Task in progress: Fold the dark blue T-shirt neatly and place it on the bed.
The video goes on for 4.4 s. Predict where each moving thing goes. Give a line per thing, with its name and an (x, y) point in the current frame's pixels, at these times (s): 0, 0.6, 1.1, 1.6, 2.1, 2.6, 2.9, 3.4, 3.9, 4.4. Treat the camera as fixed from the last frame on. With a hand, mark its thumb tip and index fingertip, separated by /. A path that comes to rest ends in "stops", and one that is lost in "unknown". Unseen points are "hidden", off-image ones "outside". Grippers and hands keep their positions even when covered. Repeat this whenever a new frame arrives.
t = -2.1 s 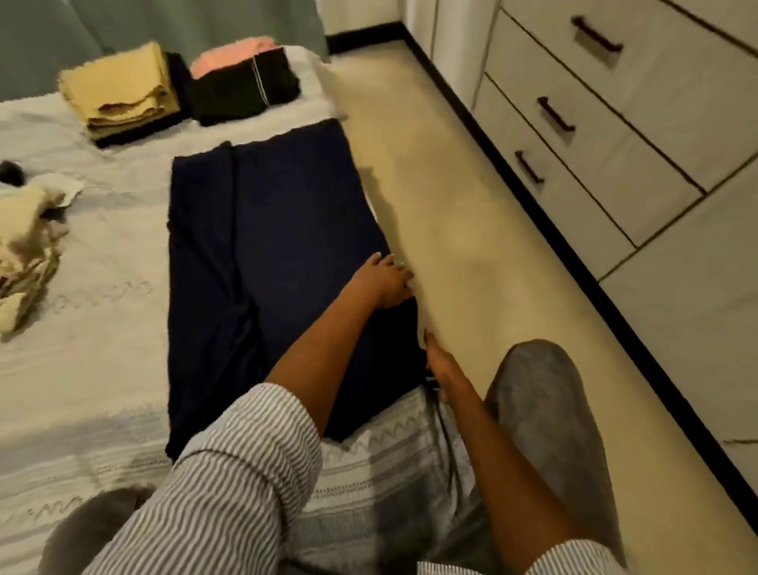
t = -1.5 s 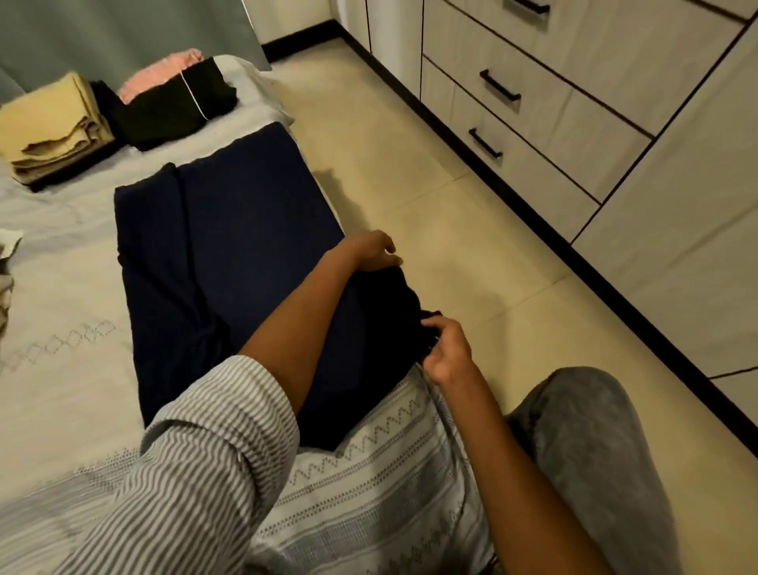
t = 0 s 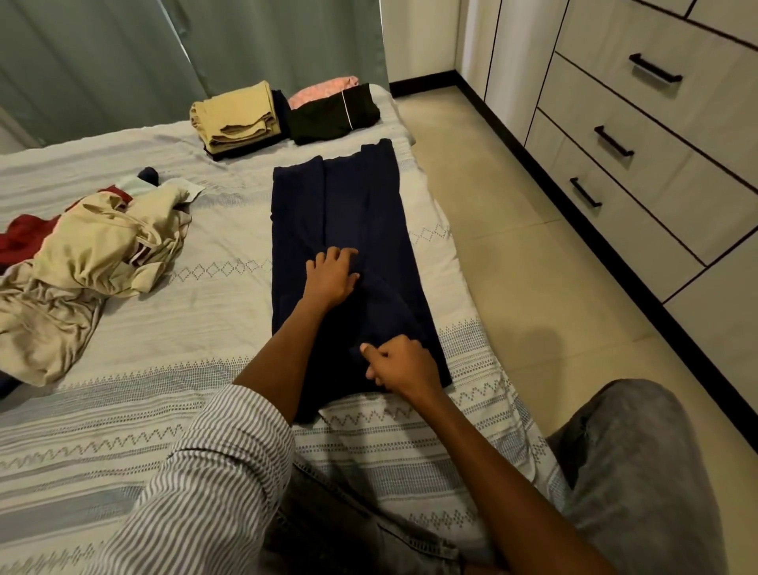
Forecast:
dark blue printed T-shirt: (349, 273) (347, 273) (343, 252) (338, 229) (333, 217) (340, 239) (348, 269) (344, 260) (336, 252) (340, 292)
left hand: (357, 276)/(352, 253) (363, 267)/(351, 256) (367, 200)/(353, 200) (364, 178)/(360, 182) (350, 168)/(348, 178) (346, 201)/(332, 204) (362, 240)/(350, 256) (342, 267)/(335, 280) (326, 306)/(306, 285) (272, 389)/(291, 347)
right hand: (365, 344)/(376, 375) (387, 291)/(393, 300) (367, 178)/(365, 177) (369, 150)/(374, 142) (353, 130)/(351, 128) (342, 168)/(335, 165) (352, 216)/(354, 218) (359, 252)/(353, 246) (374, 290)/(373, 265) (450, 353)/(415, 334)

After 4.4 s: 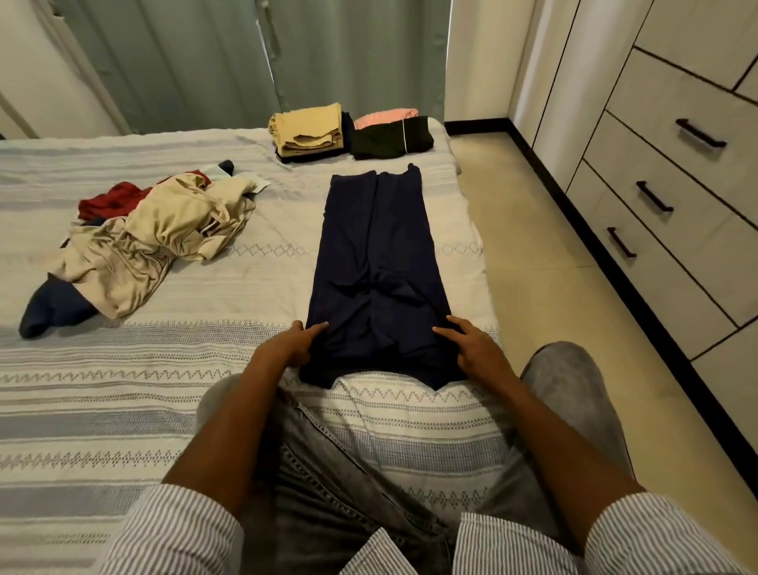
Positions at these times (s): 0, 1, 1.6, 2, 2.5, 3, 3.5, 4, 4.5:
dark blue printed T-shirt: (377, 279) (389, 281) (390, 246) (386, 248) (384, 246) (384, 225) (382, 227) (398, 217) (405, 257)
left hand: (301, 352)/(324, 320) (352, 314)/(353, 316) (338, 195)/(340, 197) (336, 193)/(330, 205) (331, 189)/(321, 197) (372, 255)/(364, 238) (340, 281)/(340, 274) (328, 212)/(333, 209) (320, 140)/(323, 147)
right hand: (468, 353)/(438, 330) (455, 302)/(459, 311) (435, 196)/(427, 189) (425, 187)/(424, 190) (419, 185)/(426, 179) (390, 262)/(395, 237) (446, 269)/(432, 254) (472, 195)/(467, 186) (481, 133)/(476, 130)

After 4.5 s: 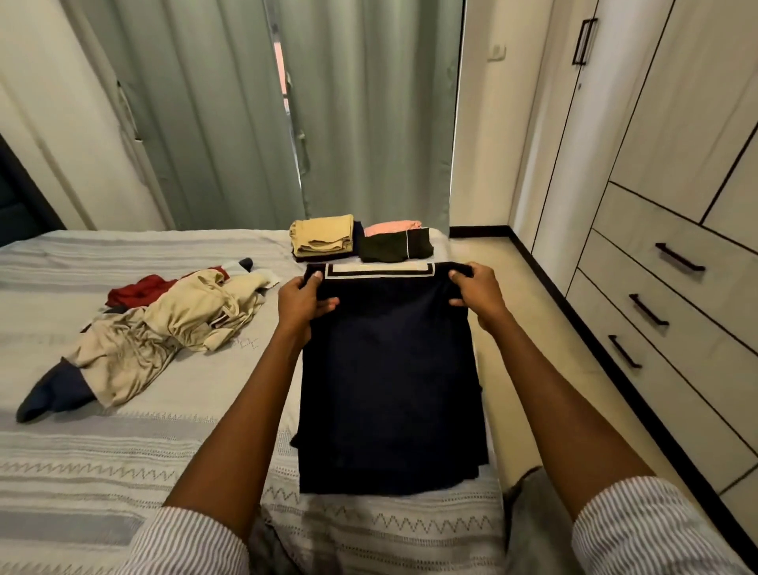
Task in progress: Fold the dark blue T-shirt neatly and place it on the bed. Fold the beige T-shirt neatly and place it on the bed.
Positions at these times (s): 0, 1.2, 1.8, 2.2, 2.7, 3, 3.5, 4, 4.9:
dark blue printed T-shirt: (388, 373) (381, 394) (378, 388) (381, 387) (380, 314) (350, 287) (329, 272) (325, 269) (314, 271)
left hand: (319, 273)/(322, 277) (376, 398)/(361, 373) (340, 381)/(310, 396) (351, 400)/(339, 389) (345, 325)/(336, 314) (322, 296)/(318, 288) (302, 277)/(292, 278) (296, 277)/(291, 278) (234, 307)/(215, 293)
right hand: (453, 270)/(450, 267) (385, 392)/(397, 363) (414, 378)/(442, 373) (420, 402)/(430, 378) (418, 326)/(424, 312) (379, 293)/(383, 285) (354, 277)/(360, 270) (351, 271)/(355, 265) (257, 331)/(250, 324)

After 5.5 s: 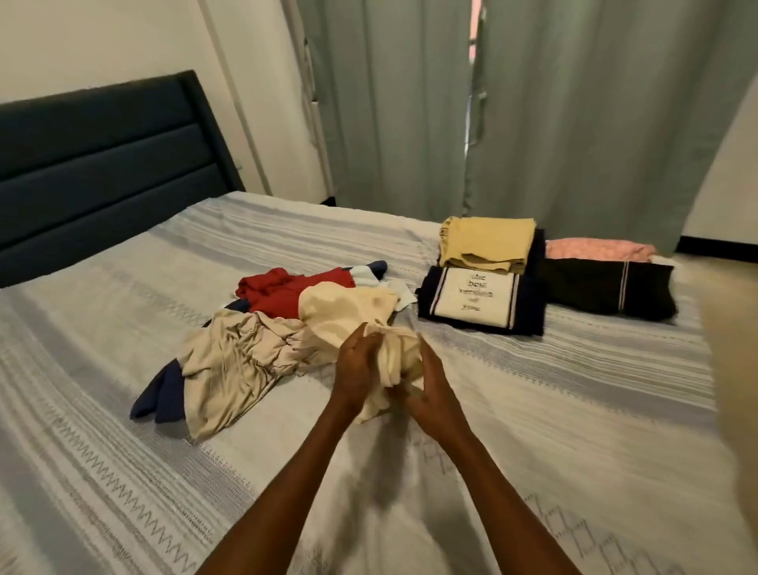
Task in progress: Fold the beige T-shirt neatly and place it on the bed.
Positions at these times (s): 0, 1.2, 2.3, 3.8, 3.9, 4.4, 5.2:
beige sleeveless RESILIENT T-shirt: (361, 332) outside outside outside outside outside outside
left hand: (373, 338)/(383, 345) (473, 510)/(505, 461) unknown

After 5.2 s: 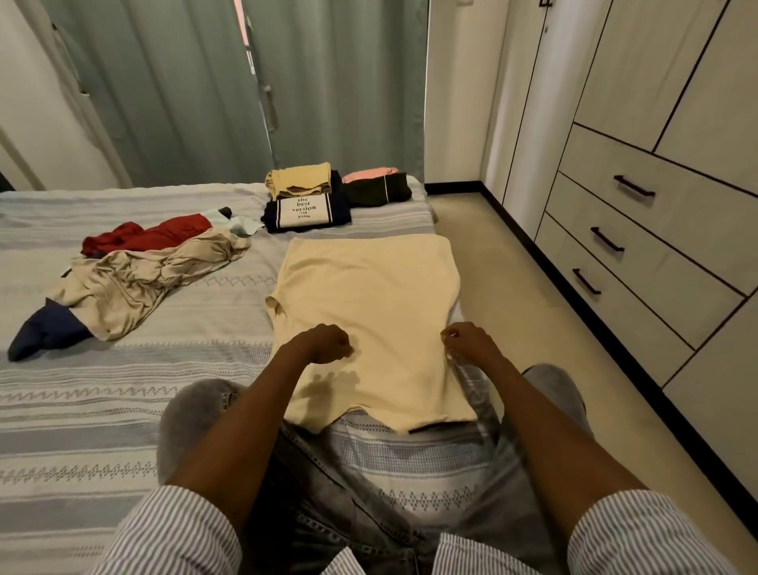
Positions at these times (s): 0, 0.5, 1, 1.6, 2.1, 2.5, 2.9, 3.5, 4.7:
beige sleeveless RESILIENT T-shirt: (367, 322) (386, 328) (384, 320) (365, 307) (348, 310) (352, 325) (364, 325) (369, 324) (376, 324)
left hand: (348, 349)/(340, 358) (302, 305)/(299, 298) (287, 296)/(283, 304) (275, 303)/(265, 310) (267, 301)/(257, 290) (395, 303)/(392, 306) (430, 300)/(426, 306) (449, 317)/(449, 317) (467, 346)/(447, 345)
right hand: (444, 339)/(443, 341) (382, 321)/(376, 322) (320, 289)/(306, 283) (284, 275)/(284, 265) (295, 266)/(294, 265) (443, 280)/(442, 272) (438, 292)/(446, 297) (462, 288)/(470, 291) (470, 301)/(472, 306)

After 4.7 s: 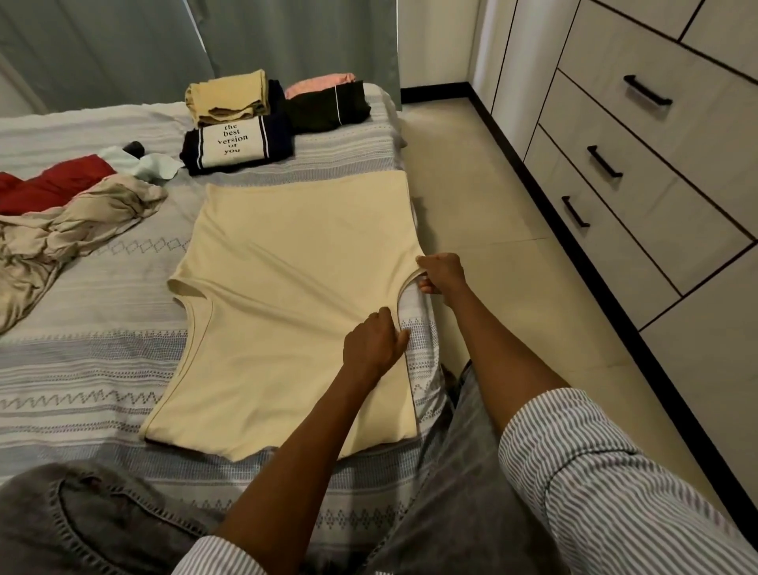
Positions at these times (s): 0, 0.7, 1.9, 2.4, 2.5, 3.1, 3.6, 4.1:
beige sleeveless RESILIENT T-shirt: (298, 302) (305, 286) (310, 252) (295, 268) (294, 264) (284, 281) (272, 292) (266, 321)
left hand: (407, 327)/(385, 324) (392, 235)/(410, 223) (348, 162)/(363, 153) (327, 189)/(337, 186) (319, 187)/(329, 180) (324, 221)/(323, 216) (331, 300)/(348, 285) (347, 345)/(358, 342)
right hand: (418, 263)/(420, 270) (417, 249)/(418, 253) (361, 249)/(351, 232) (337, 273)/(332, 257) (326, 272)/(320, 253) (347, 248)/(337, 241) (347, 300)/(358, 304) (370, 416)/(372, 392)

